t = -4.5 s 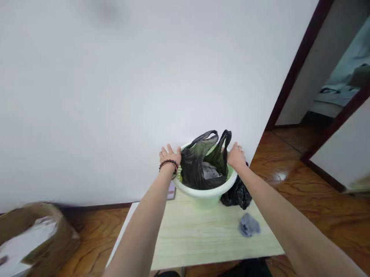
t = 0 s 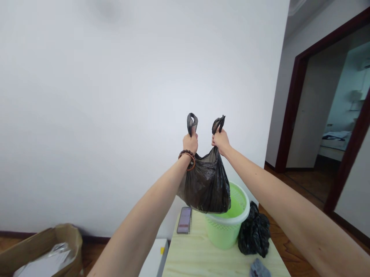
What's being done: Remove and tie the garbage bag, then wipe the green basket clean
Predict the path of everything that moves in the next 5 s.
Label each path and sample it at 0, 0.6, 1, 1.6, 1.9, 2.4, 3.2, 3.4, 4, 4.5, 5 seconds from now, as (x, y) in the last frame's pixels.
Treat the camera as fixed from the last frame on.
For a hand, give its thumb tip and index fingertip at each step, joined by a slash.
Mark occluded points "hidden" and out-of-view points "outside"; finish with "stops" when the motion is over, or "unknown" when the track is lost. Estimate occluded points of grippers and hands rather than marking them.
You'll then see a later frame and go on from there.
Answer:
filled black garbage bag with handles: (205, 181) (195, 195) (198, 205) (203, 226) (203, 227) (204, 228) (206, 228) stops
left hand: (193, 128)/(196, 141) (189, 137)/(190, 147) (197, 159)/(195, 169) (200, 190)/(198, 190) (199, 195)/(201, 194) (197, 209)/(196, 204) (200, 208)/(199, 200) (207, 214)/(205, 196) (210, 203)/(208, 205) (208, 198)/(207, 203) (206, 194)/(203, 203)
right hand: (215, 125)/(213, 131) (206, 137)/(205, 141) (202, 155)/(203, 159) (206, 177)/(203, 182) (211, 178)/(211, 183) (215, 184)/(211, 184) (205, 181)/(202, 185) (206, 182)/(205, 185) (207, 185)/(201, 187) (208, 182)/(204, 185) (216, 200)/(208, 180)

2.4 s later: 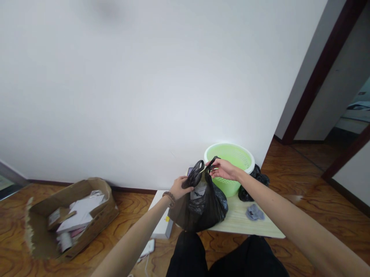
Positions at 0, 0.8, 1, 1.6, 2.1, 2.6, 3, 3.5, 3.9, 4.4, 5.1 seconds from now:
left hand: (194, 187)/(192, 181) (197, 184)/(196, 176) (204, 192)/(203, 174) (207, 182)/(205, 183) (205, 178)/(205, 181) (203, 174)/(200, 181) (201, 172)/(200, 180) (197, 172)/(203, 176) (202, 183)/(205, 177) (198, 170)/(197, 175) (194, 175)/(198, 177)
right hand: (213, 165)/(209, 164) (203, 161)/(200, 165) (204, 162)/(202, 165) (204, 166)/(198, 167) (206, 163)/(201, 165) (213, 180)/(207, 158) (211, 176)/(210, 172) (213, 182)/(214, 187) (212, 194)/(215, 200) (206, 192)/(210, 199) (209, 189)/(211, 197)

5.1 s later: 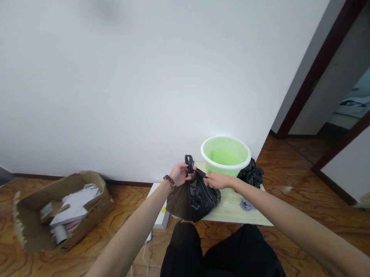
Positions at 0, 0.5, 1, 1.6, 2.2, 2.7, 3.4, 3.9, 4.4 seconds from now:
right hand: (205, 180)/(207, 188) (203, 181)/(206, 188) (201, 181)/(202, 180) (199, 170)/(196, 162) (194, 171)/(190, 168) (197, 165)/(198, 171) (218, 181)/(224, 186) (214, 192)/(213, 186) (207, 176)/(203, 181)

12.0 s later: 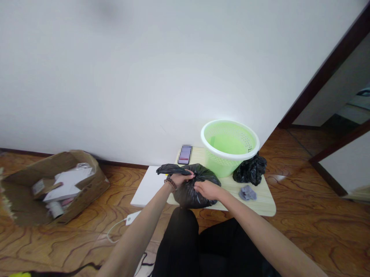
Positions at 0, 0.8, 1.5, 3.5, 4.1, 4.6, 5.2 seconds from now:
left hand: (193, 176)/(193, 175) (191, 176)/(195, 173) (187, 177)/(187, 177) (187, 170)/(190, 174) (187, 170)/(189, 173) (186, 170)/(187, 173) (184, 171)/(185, 174)
right hand: (195, 188)/(198, 192) (196, 176)/(195, 168) (197, 175)/(194, 173) (196, 172)/(196, 175) (199, 176)/(199, 175) (200, 176)/(200, 178) (201, 176)/(201, 178)

